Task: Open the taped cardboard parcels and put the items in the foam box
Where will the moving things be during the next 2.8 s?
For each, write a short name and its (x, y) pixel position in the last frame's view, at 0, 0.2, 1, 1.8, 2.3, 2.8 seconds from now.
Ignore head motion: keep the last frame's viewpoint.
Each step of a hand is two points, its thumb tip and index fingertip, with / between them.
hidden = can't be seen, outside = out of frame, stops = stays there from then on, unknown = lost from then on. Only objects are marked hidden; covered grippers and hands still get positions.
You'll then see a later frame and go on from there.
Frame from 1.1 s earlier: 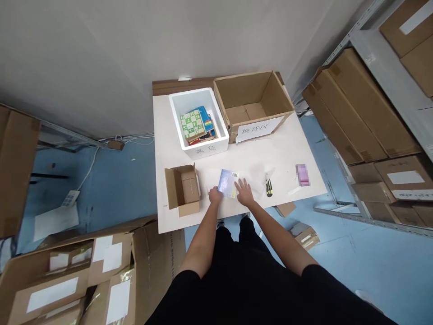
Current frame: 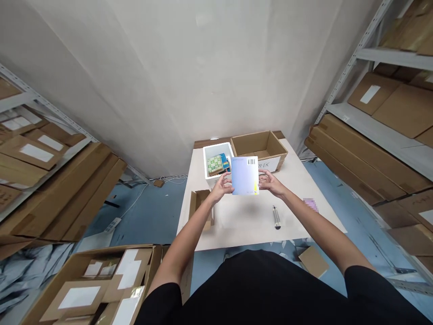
book with colorful front and lavender back: (245, 175) (245, 171) (243, 160) (246, 164) (253, 163) (265, 154)
left hand: (234, 189)/(230, 173) (235, 187)/(231, 169) (249, 175)/(242, 158) (241, 177)/(237, 164) (243, 177)/(238, 165) (266, 172)/(259, 161)
right hand: (259, 185)/(256, 171) (260, 181)/(257, 166) (251, 179)/(245, 161) (251, 179)/(246, 163) (270, 173)/(265, 159) (274, 171)/(269, 155)

